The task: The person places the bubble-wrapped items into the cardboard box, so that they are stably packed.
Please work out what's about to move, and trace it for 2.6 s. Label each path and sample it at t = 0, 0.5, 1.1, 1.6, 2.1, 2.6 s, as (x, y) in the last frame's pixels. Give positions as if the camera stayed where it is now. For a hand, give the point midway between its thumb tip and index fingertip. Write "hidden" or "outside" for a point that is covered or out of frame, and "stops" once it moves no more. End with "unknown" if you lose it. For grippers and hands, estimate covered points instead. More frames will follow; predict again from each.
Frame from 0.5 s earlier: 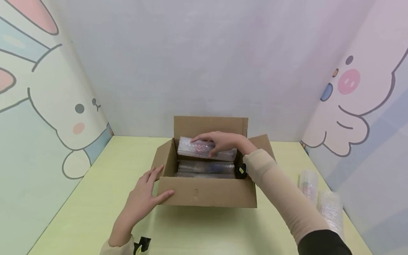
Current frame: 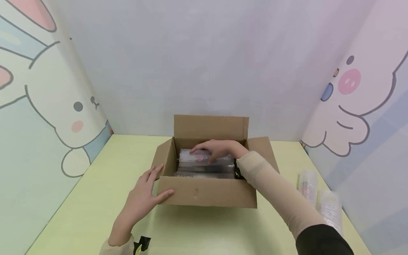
right hand: (198, 160) (196, 164) (195, 165) (198, 164) (196, 160) (199, 148)

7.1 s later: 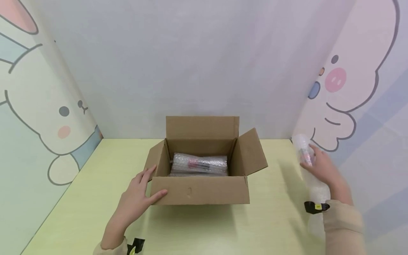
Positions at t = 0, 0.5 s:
bubble-wrapped pink and green bottle: (309, 161) (306, 129)
right hand: (308, 155) (306, 121)

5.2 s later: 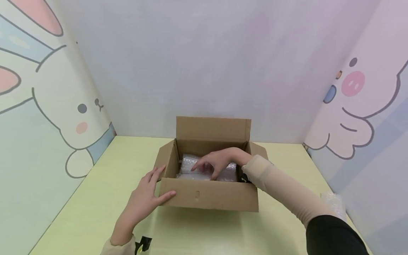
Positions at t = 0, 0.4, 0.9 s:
right hand: (200, 179) (201, 177) (198, 153)

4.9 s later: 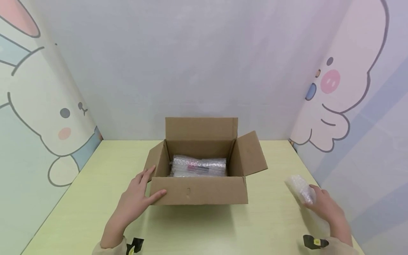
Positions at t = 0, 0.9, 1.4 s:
bubble-wrapped white item: (310, 202) (311, 138) (287, 116)
right hand: (311, 197) (314, 137) (288, 113)

